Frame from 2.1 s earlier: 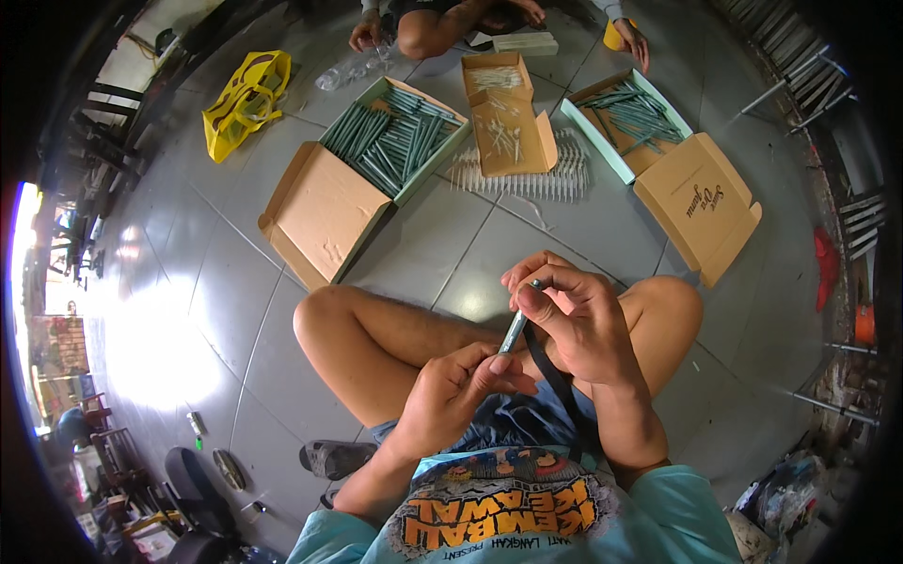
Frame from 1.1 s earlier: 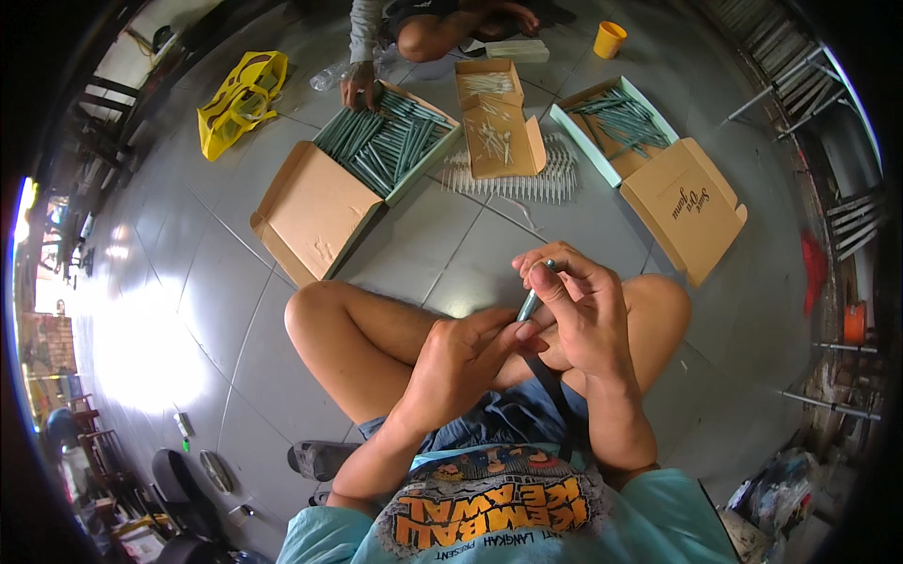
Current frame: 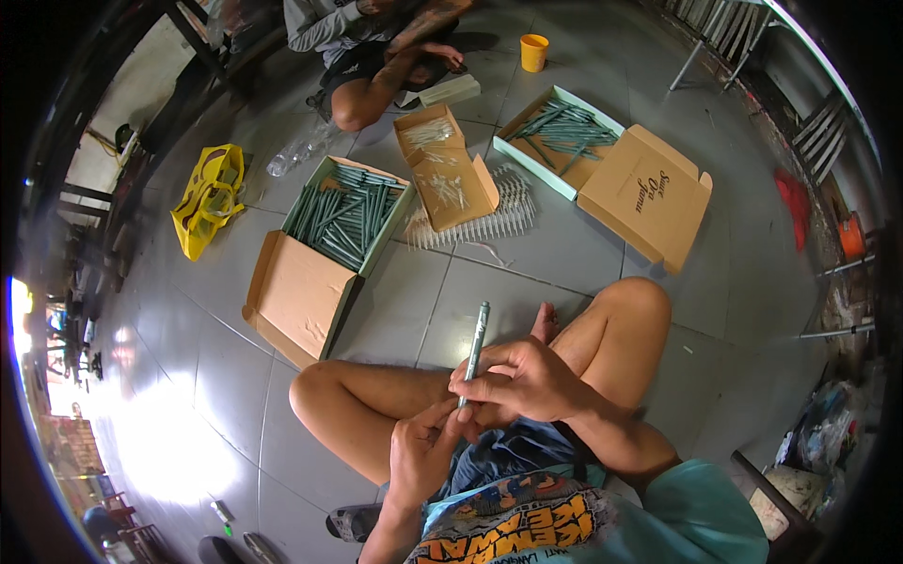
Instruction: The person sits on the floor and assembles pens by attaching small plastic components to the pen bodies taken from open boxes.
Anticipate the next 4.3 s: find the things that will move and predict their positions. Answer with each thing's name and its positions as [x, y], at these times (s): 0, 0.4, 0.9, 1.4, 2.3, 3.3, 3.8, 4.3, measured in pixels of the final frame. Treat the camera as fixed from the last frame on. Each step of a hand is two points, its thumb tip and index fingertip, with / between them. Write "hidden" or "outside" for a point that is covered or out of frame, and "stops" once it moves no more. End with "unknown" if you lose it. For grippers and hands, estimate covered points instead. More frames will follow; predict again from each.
teal pen: [474, 357] [473, 367] [481, 358] [485, 365] [472, 349] [424, 371] [440, 386] [443, 376]
left hand: [465, 409]/[472, 413] [463, 417]/[473, 416] [473, 413]/[480, 409] [473, 419]/[482, 413] [407, 351]/[415, 325] [395, 346]/[431, 352] [414, 355]/[449, 355] [437, 363]/[464, 358]
right hand: [467, 390]/[461, 390] [471, 376]/[459, 378] [479, 347]/[468, 347] [487, 354]/[478, 351] [475, 360]/[475, 364] [455, 408]/[438, 408] [450, 403]/[442, 407] [455, 394]/[442, 398]

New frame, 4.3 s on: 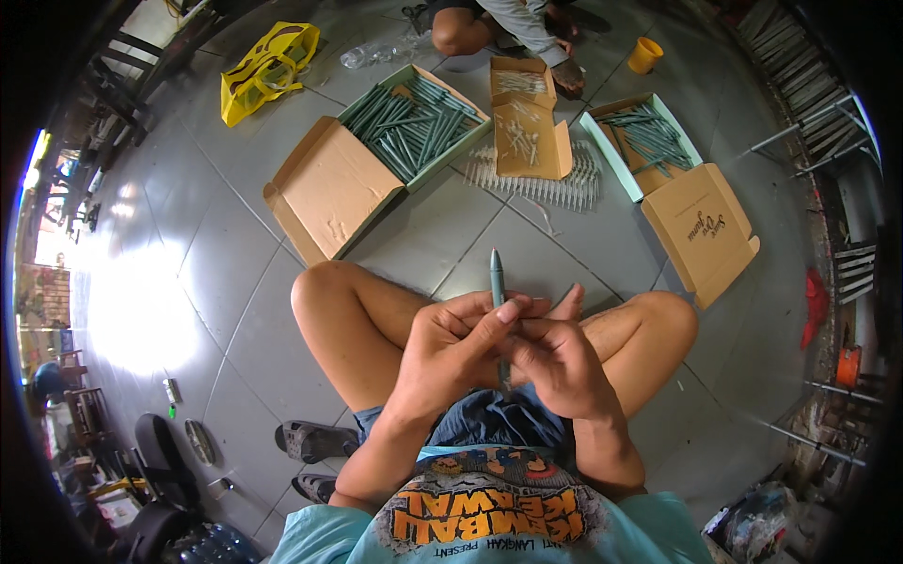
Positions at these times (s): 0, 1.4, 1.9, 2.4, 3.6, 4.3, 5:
teal pen: [501, 316] [534, 311] [540, 317] [536, 321] [547, 313] [545, 309] [543, 320]
left hand: [506, 299]/[525, 305] [513, 355]/[515, 369] [518, 356]/[513, 375] [513, 364]/[506, 376] [520, 360]/[524, 369] [519, 358]/[521, 369] [521, 367]/[524, 379]
right hand: [508, 340]/[486, 339] [522, 333]/[505, 313] [519, 339]/[497, 337] [543, 306]/[520, 305] [530, 336]/[503, 326] [544, 318]/[510, 323] [543, 328]/[513, 331]

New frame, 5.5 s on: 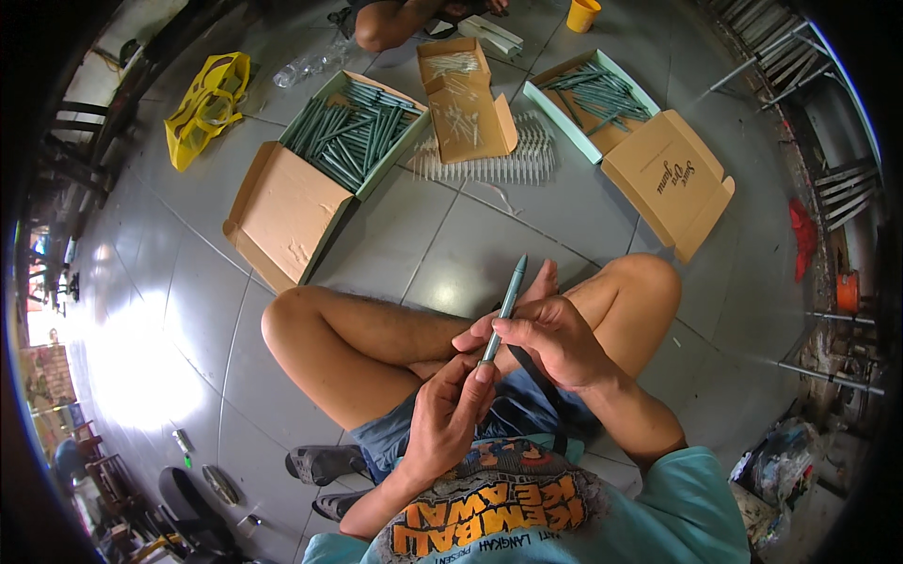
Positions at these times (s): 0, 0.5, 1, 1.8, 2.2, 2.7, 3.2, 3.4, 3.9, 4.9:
teal pen: [505, 313] [501, 309] [488, 305] [445, 324] [445, 321] [440, 320] [441, 311] [439, 317] [440, 313] [419, 320]
left hand: [484, 368]/[494, 380] [479, 362]/[490, 377] [435, 321]/[446, 361] [425, 285]/[436, 294] [436, 292]/[476, 300] [414, 272]/[440, 269] [412, 261]/[436, 250] [419, 263]/[440, 256] [373, 249]/[422, 240] [384, 262]/[398, 248]
right hand: [500, 326]/[473, 332] [516, 279]/[487, 292] [513, 294]/[507, 283] [452, 330]/[446, 342] [452, 334]/[446, 348] [445, 340]/[440, 345] [443, 328]/[439, 338] [442, 329]/[441, 336] [442, 329]/[435, 334] [444, 365]/[418, 377]

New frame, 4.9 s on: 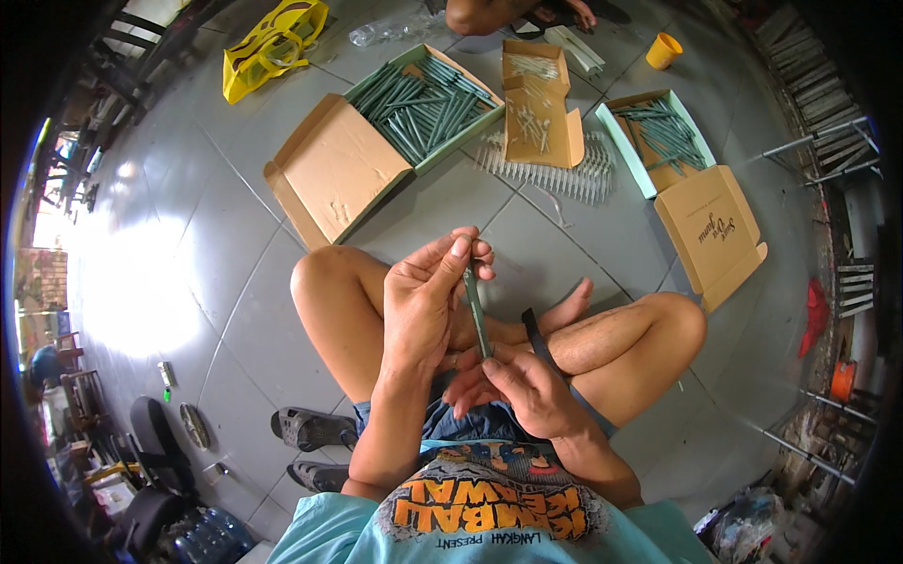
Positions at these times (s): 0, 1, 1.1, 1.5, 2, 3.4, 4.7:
teal pen: [477, 307] [475, 303] [476, 304] [478, 310] [476, 315] [482, 320] [513, 299]
left hand: [458, 242]/[471, 231] [463, 226]/[473, 218] [464, 226]/[474, 219] [463, 233]/[473, 225] [462, 241]/[473, 234] [471, 247]/[480, 240] [508, 316]/[531, 322]
right hand: [491, 358]/[459, 365] [488, 298]/[461, 325] [490, 304]/[463, 327] [488, 311]/[464, 337] [480, 315]/[464, 339] [494, 314]/[466, 339] [522, 268]/[508, 263]

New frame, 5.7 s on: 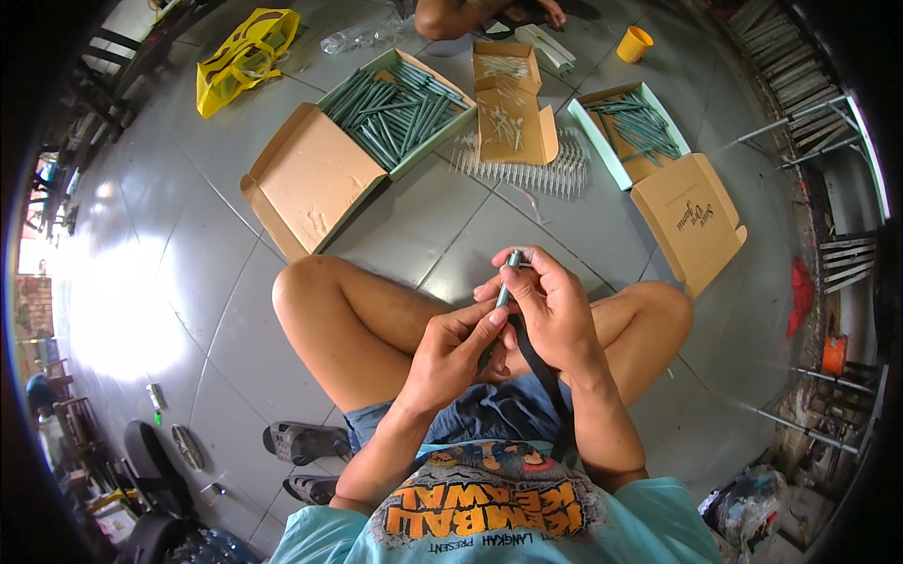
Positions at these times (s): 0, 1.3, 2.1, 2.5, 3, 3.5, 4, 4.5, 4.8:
teal pen: [502, 299] [503, 304] [517, 298] [512, 294] [508, 276] [505, 280] [506, 282] stops
left hand: [501, 316]/[521, 314] [490, 316]/[520, 319] [491, 324]/[516, 347] [480, 326]/[509, 352] [484, 318]/[507, 346] stops
right hand: [517, 257]/[498, 274] [511, 264]/[500, 281] [535, 221]/[516, 255] [524, 220]/[516, 246] [499, 273]/[492, 302] [497, 280]/[493, 309] [499, 278]/[493, 313] [508, 273]/[495, 313] [544, 257]/[494, 292]

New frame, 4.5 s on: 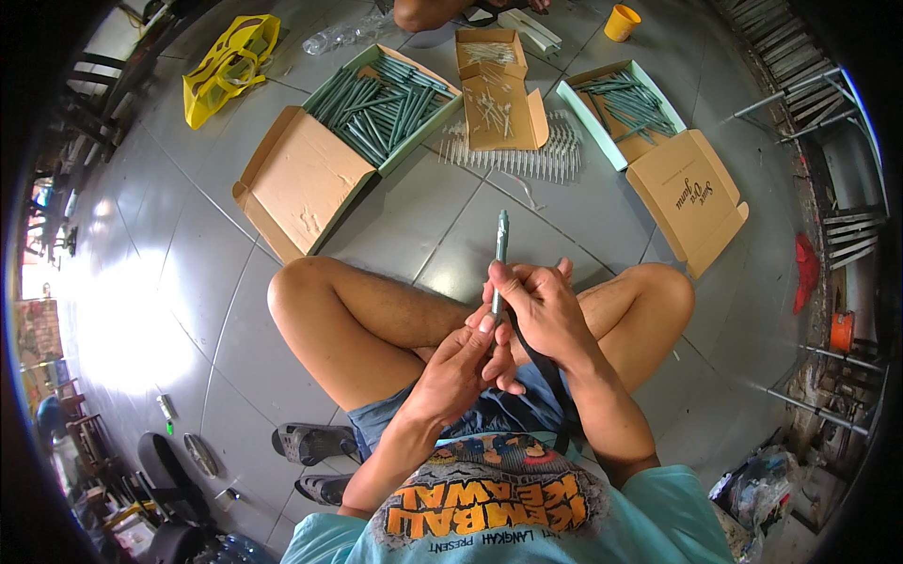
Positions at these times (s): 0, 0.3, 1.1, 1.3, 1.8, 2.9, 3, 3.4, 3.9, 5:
small clear plastic pen clip: hidden hidden hidden hidden hidden hidden hidden [519, 136] [523, 127] [467, 166]
left hand: [483, 315]/[510, 337] [483, 312]/[509, 336] [430, 263]/[447, 264] [429, 268]/[444, 261] [458, 280]/[454, 251] [460, 276]/[461, 258] [460, 276]/[460, 258] [460, 275]/[462, 259] [445, 255]/[452, 248] [456, 186]/[463, 157]
right hand: [498, 263]/[488, 304] [537, 245]/[487, 283] [622, 135]/[611, 143] [544, 161]/[550, 170] [514, 142]/[522, 143] [518, 138]/[523, 140] [516, 139]/[522, 140] [517, 135]/[523, 142] [523, 128]/[524, 133] [493, 265]/[491, 242]

